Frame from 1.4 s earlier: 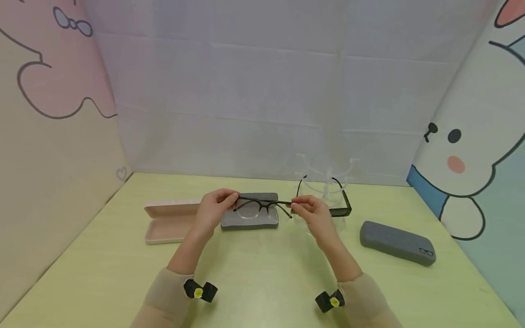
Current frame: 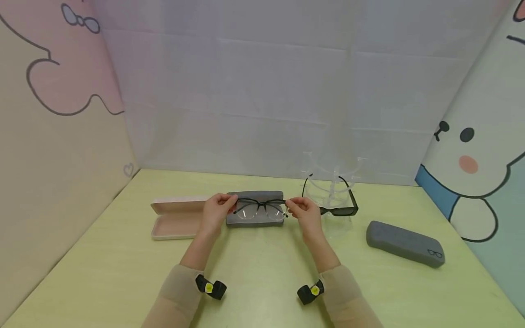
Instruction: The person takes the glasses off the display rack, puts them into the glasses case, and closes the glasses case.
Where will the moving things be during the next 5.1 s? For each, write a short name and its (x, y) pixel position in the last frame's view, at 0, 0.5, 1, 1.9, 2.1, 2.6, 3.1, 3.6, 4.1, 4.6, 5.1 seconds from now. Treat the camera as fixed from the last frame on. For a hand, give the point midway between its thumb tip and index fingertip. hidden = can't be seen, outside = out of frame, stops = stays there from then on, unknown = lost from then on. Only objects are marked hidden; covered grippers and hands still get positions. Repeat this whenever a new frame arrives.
left hand: (235, 197) (230, 200) (231, 205) (232, 208) (232, 209) (233, 209) (236, 211) (237, 214) (230, 195) (238, 190) (239, 193)
right hand: (287, 201) (282, 201) (279, 202) (279, 206) (278, 206) (278, 208) (277, 208) (277, 209) (282, 200) (280, 193) (276, 193)

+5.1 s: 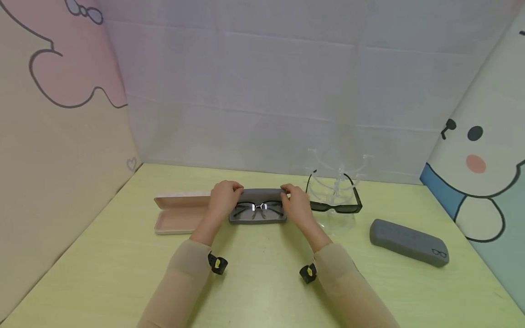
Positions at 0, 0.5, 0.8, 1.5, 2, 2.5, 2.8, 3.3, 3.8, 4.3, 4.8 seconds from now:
black-framed clear eyeglasses: (258, 210) (260, 219) (259, 223) stops
gray glasses case: (258, 209) (259, 218) (259, 221) stops
left hand: (242, 189) (243, 198) (242, 201) (241, 203) (240, 205) (240, 208) stops
right hand: (280, 190) (283, 199) (284, 203) (284, 204) (284, 207) (282, 210) stops

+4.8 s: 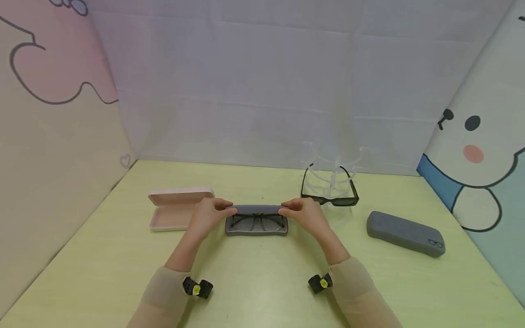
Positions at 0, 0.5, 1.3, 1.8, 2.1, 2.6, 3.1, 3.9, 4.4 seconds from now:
gray glasses case: (257, 220) (257, 214) stops
left hand: (234, 208) (234, 214) (237, 209) (265, 204) (284, 201) (301, 195) (303, 193) (303, 193) (296, 192)
right hand: (278, 208) (279, 214) (280, 208) (300, 209) (321, 206) (349, 195) (360, 193) (358, 194) (353, 196)

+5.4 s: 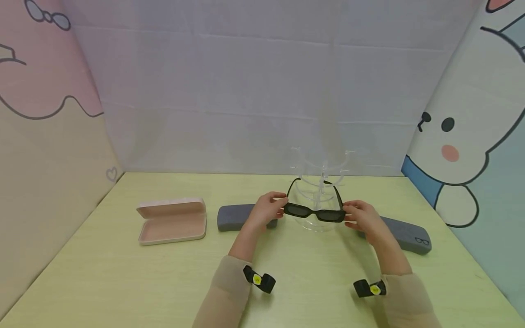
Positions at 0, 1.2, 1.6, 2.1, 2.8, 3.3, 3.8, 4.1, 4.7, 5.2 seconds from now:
black sunglasses: (314, 213) (308, 228) (306, 235) (300, 245) (279, 234) (268, 213) (266, 202) (270, 204) stops
left hand: (286, 197) (280, 210) (278, 215) (272, 221) (248, 219) (237, 202) (235, 192) (239, 195) stops
right hand: (342, 205) (338, 222) (337, 229) (332, 239) (310, 223) (298, 201) (294, 189) stops

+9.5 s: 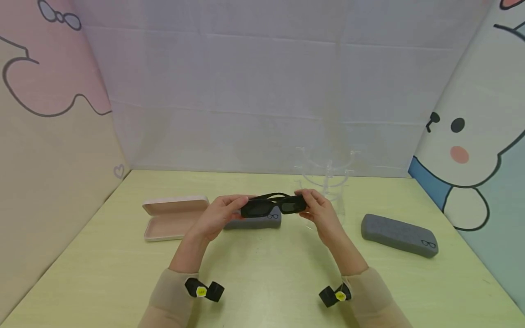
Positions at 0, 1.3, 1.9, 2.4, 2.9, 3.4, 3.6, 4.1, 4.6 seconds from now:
black sunglasses: (274, 205) (265, 206) (252, 210) (239, 215) (221, 219) (204, 221) (199, 220) (187, 219) (180, 219)
left hand: (251, 200) (241, 199) (228, 200) (212, 206) (192, 211) (175, 216) (169, 217) (158, 218) (150, 220)
right hand: (297, 192) (288, 202) (276, 209) (263, 212) (246, 215) (229, 216) (223, 217) (212, 218) (205, 217)

